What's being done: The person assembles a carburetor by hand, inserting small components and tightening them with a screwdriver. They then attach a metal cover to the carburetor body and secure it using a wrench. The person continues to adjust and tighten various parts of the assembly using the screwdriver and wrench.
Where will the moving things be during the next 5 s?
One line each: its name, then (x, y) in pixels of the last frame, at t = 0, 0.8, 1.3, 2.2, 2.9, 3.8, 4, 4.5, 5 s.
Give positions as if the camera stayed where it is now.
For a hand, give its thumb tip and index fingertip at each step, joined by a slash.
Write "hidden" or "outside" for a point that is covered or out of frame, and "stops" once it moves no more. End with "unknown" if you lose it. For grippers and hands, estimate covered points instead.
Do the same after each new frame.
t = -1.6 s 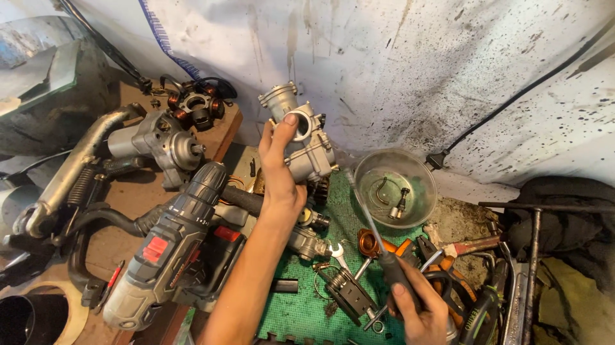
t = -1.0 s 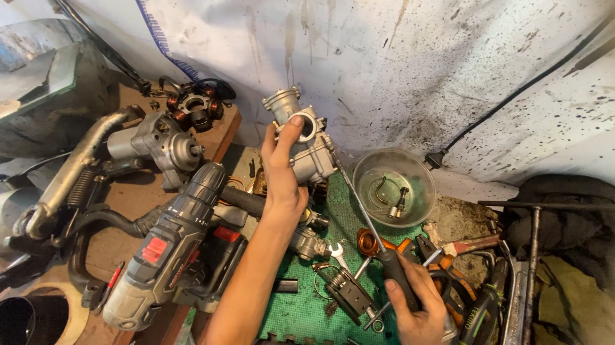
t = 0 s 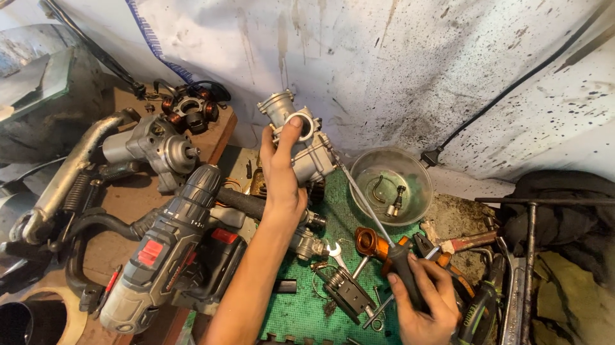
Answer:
long black-handled screwdriver: (392, 245) (384, 247) (385, 249) (385, 249) (378, 249) stops
left hand: (292, 125)/(273, 126) (288, 125)/(283, 118) (288, 125)/(273, 129) (290, 132)/(269, 127) stops
right hand: (393, 278)/(411, 257) (393, 282)/(407, 257) (391, 283)/(405, 258) (413, 288)/(391, 265) (407, 269)/(382, 280) (406, 269)/(382, 280) (400, 276)/(382, 264) (391, 278)/(385, 262) (405, 264)/(384, 268)

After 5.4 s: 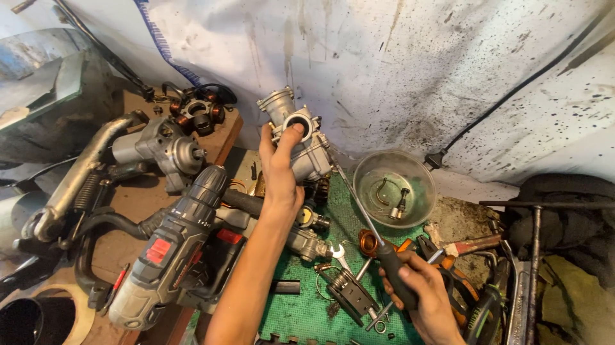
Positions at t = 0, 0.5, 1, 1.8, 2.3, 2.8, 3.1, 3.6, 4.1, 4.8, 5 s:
silver metal carburetor: (299, 137) (297, 135) (300, 137) (301, 140) (297, 137) (300, 137) (307, 136) (301, 134) (303, 130) (320, 131) (318, 135)
long black-handled screwdriver: (381, 243) (380, 241) (379, 248) (378, 251) (381, 255) (374, 256) (376, 255) (381, 250) (375, 255) (386, 260) (393, 253)
left hand: (295, 130)/(271, 124) (293, 130)/(268, 123) (296, 131)/(273, 121) (297, 134)/(273, 127) (294, 130)/(279, 117) (297, 131)/(275, 120) (308, 132)/(279, 121) (299, 127)/(287, 109) (298, 126)/(285, 115) (320, 128)/(310, 107) (317, 133)/(302, 113)
right hand: (400, 271)/(391, 261) (395, 270)/(396, 256) (401, 268)/(385, 262) (390, 282)/(385, 268) (405, 294)/(378, 262) (398, 292)/(368, 271) (388, 278)/(391, 251) (383, 281)/(388, 260) (382, 283)/(374, 265) (389, 285)/(384, 273) (393, 272)/(402, 253)

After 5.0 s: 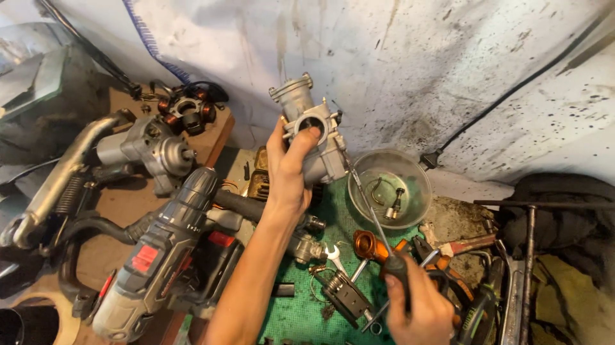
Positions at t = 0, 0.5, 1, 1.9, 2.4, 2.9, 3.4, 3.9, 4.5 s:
silver metal carburetor: (312, 133) (319, 136) (327, 134) (331, 134) (317, 124) (299, 138) (303, 139) stops
long black-handled screwdriver: (390, 253) (386, 264) (385, 272) (372, 269) (374, 265) (389, 255) (387, 257) (388, 258) (387, 262)
left hand: (311, 131)/(297, 110) (317, 136)/(313, 116) (308, 110)/(330, 99) (321, 120)/(325, 109) (295, 107)/(308, 96) (254, 113)/(320, 96) (259, 118)/(322, 101) (266, 122)/(312, 93) (266, 123)/(324, 98)
right hand: (390, 272)/(400, 253) (404, 280)/(378, 283) (391, 307)/(387, 280) (378, 292)/(373, 255) (379, 286)/(380, 247) (393, 283)/(397, 248) (388, 280)/(394, 246) (385, 280)/(394, 243) (397, 291)/(388, 256)

